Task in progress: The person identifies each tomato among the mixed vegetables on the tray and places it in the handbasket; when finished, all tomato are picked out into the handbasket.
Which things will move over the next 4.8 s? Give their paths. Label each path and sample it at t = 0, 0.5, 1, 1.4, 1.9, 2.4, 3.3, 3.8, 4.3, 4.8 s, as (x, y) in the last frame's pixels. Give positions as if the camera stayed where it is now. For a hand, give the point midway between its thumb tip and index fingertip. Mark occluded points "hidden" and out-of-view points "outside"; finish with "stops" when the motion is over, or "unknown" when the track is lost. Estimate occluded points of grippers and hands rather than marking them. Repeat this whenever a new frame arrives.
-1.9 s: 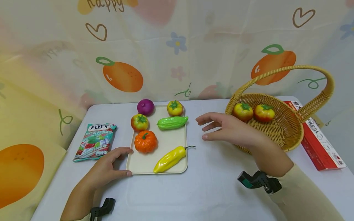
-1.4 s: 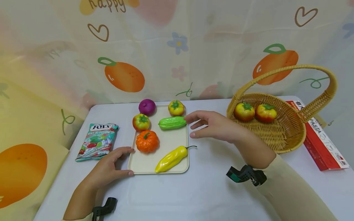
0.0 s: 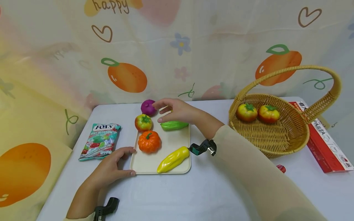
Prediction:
yellow-red tomato: (144, 123) (144, 123) (144, 123) (144, 123) (143, 123) (143, 123) (143, 117) (143, 117) (146, 118) (156, 119)
right hand: (152, 114) (147, 114) (143, 116) (140, 117) (138, 121) (138, 121) (139, 115) (138, 114) (142, 114) (151, 115)

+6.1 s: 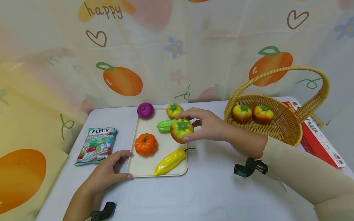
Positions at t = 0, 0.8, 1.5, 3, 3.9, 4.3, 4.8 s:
yellow-red tomato: (181, 131) (210, 133) (237, 130) (243, 134) (246, 136) stops
right hand: (176, 128) (205, 132) (231, 128) (237, 133) (239, 130) stops

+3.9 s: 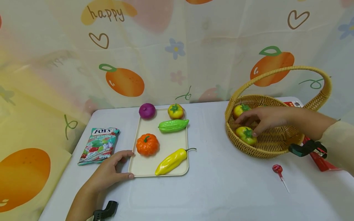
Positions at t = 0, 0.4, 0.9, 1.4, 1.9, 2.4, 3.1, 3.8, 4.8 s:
right hand: (240, 130) (241, 129) (242, 129) (245, 127) (236, 133) (217, 135) (197, 128) (180, 118) (174, 108)

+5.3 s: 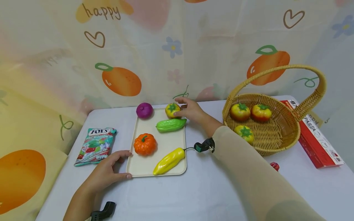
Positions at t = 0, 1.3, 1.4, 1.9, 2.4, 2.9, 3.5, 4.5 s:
yellow-red tomato: (173, 111) (173, 111) (174, 111) (176, 109) (175, 107) (176, 108) (177, 114) (193, 128)
right hand: (171, 107) (170, 109) (170, 108) (172, 106) (173, 104) (174, 105) (175, 111) (191, 125)

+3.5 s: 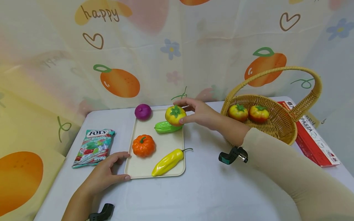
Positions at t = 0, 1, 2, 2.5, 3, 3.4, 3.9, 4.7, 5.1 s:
yellow-red tomato: (175, 115) (191, 129) (227, 133) (243, 121) (252, 119) (257, 120) (263, 129) (264, 135) (263, 138)
right hand: (173, 112) (189, 126) (224, 130) (239, 118) (248, 115) (253, 118) (260, 125) (261, 132) (259, 135)

